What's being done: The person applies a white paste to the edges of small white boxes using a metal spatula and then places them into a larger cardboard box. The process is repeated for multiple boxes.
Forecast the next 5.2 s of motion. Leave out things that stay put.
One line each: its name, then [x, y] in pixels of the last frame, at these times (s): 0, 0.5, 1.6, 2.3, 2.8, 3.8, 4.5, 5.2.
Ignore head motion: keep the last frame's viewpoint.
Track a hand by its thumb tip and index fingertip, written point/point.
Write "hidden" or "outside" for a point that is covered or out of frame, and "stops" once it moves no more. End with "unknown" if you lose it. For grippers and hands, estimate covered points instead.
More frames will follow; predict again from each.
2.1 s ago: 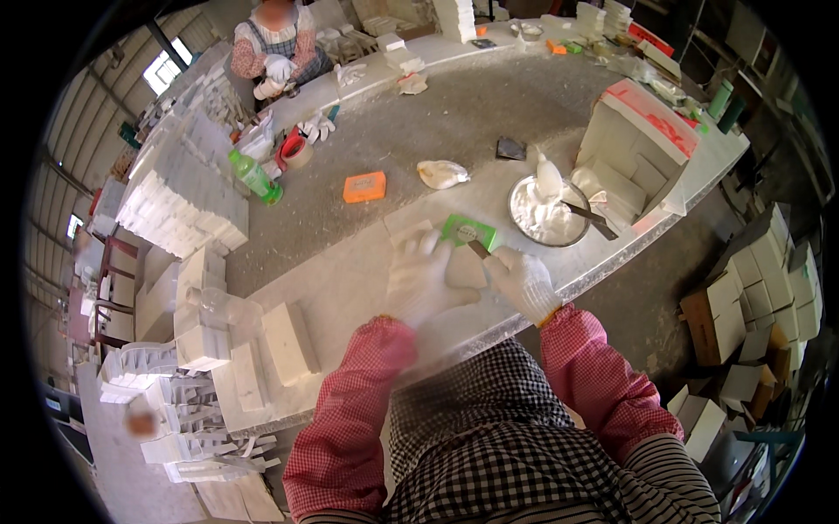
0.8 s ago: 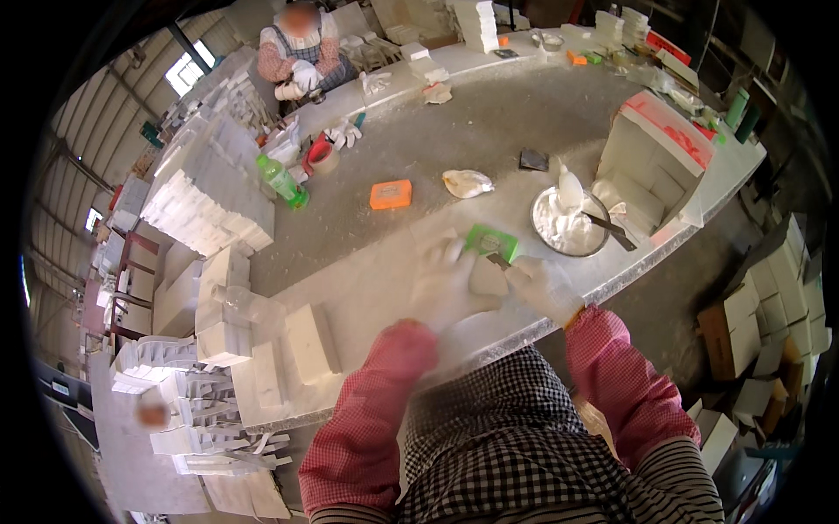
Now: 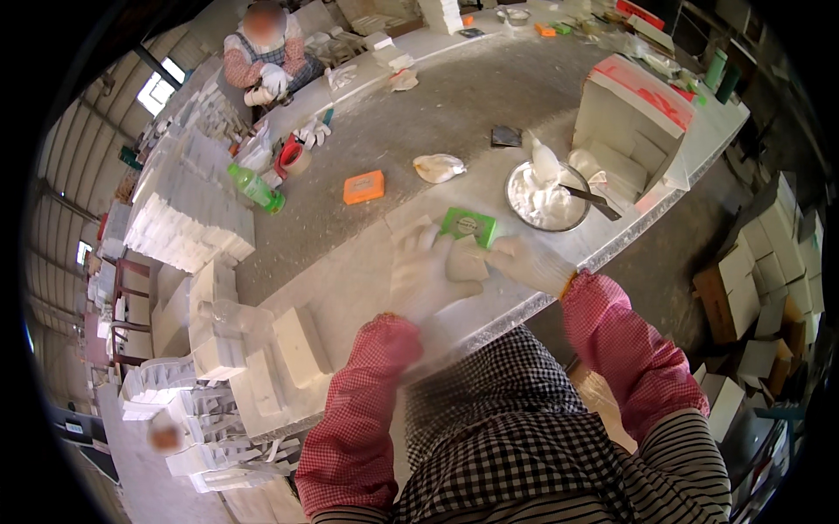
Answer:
flat metal scraper blade: [480, 253] [522, 309] [528, 317] [538, 264] [499, 265] [521, 291] [508, 250] hidden
white rectangular marble tile: [465, 261] [461, 260] [498, 275] [504, 306] [497, 334] [269, 368] [261, 382] [261, 382]
white rectangular marble tile: [409, 233] [409, 233] [409, 233] [409, 233] [409, 233] [409, 233] [409, 233] [426, 264]
left hand: [474, 287]/[453, 240] [466, 288]/[444, 233] [499, 304]/[478, 241] [510, 327]/[480, 282] [507, 359]/[473, 315] [258, 349]/[247, 354] [462, 303]/[426, 278] [461, 306]/[434, 278]
right hand: [490, 261]/[496, 262] [535, 319]/[530, 332] [539, 329]/[529, 333] [525, 306]/[522, 277] [502, 286]/[496, 273] [521, 314]/[513, 312] [497, 274]/[494, 260] [476, 253]/[480, 265]

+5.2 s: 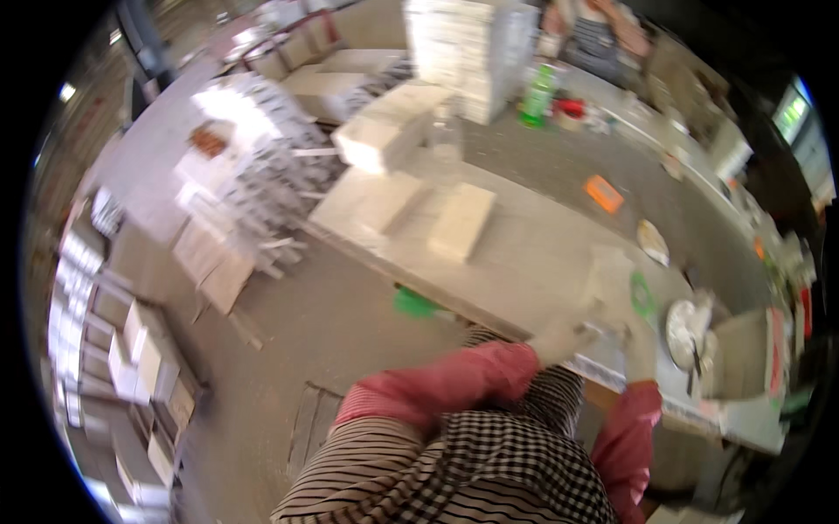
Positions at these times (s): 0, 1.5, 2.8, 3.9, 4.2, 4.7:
white rectangular marble tile: [608, 283] [585, 292] [380, 199] stops
left hand: [592, 329]/[595, 295] [570, 293]/[580, 295] [373, 182]/[373, 187] [509, 246]/[518, 215] [610, 327]/[626, 295] [627, 271]/[621, 243]
right hand: [629, 312]/[620, 321] [630, 344]/[606, 335] [598, 344]/[605, 333] [592, 346]/[600, 335] [600, 345]/[612, 332] [594, 345]/[608, 331]

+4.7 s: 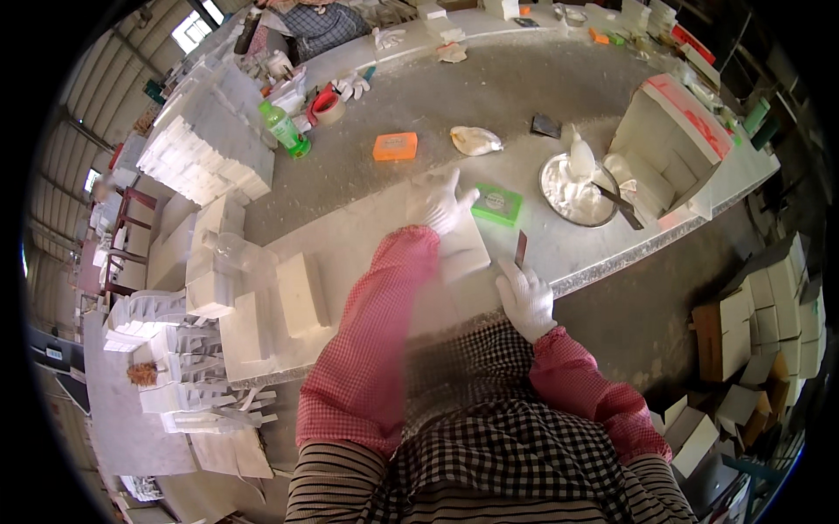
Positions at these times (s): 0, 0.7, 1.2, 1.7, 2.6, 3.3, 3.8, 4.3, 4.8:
flat metal scraper blade: [520, 249] [520, 247] [521, 247] [508, 233] [522, 230] stops
white rectangular marble tile: [460, 241] [460, 241] [460, 241] [449, 229] [447, 230] [407, 249] [371, 267] [250, 324] [246, 324]
left hand: [473, 191]/[449, 170] [499, 302]/[469, 252] [447, 299]/[429, 271] [452, 271]/[435, 254] [438, 257]/[442, 252] [392, 296]/[392, 280] [365, 312]/[363, 296] [240, 348]/[247, 343] [233, 346]/[241, 341]
right hand: [499, 282]/[499, 261] [505, 282]/[503, 261] [502, 279]/[503, 259] [490, 266]/[488, 249] [504, 263]/[505, 243] stops

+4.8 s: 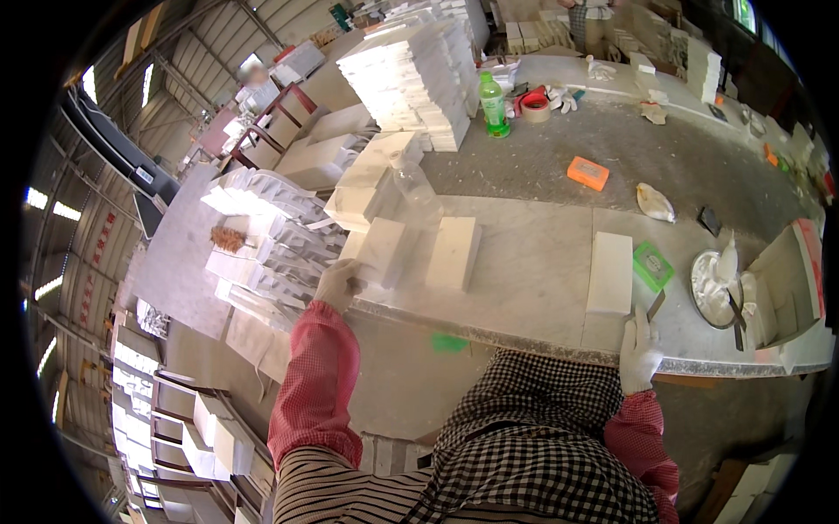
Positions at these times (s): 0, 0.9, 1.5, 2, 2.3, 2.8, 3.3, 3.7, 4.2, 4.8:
flat metal scraper blade: [655, 305] [650, 307] [627, 292] [634, 279] [649, 297] [649, 293] [611, 266] [619, 270] stops
left hand: [354, 261]/[363, 262] [430, 263]/[424, 265] [541, 309]/[538, 294] [560, 314]/[556, 301] [557, 315]/[554, 303] [560, 319]/[558, 307] [556, 320]/[553, 307] [555, 321]/[554, 307] [565, 320]/[564, 309] [566, 321]/[562, 307]
right hand: [630, 325]/[639, 306] [624, 325]/[631, 309] [618, 328]/[625, 294] [620, 317]/[629, 288] [630, 326]/[645, 302] [645, 314]/[660, 295] [623, 288]/[633, 266] [783, 358]/[794, 360] [780, 336]/[795, 350] [781, 362]/[795, 370]

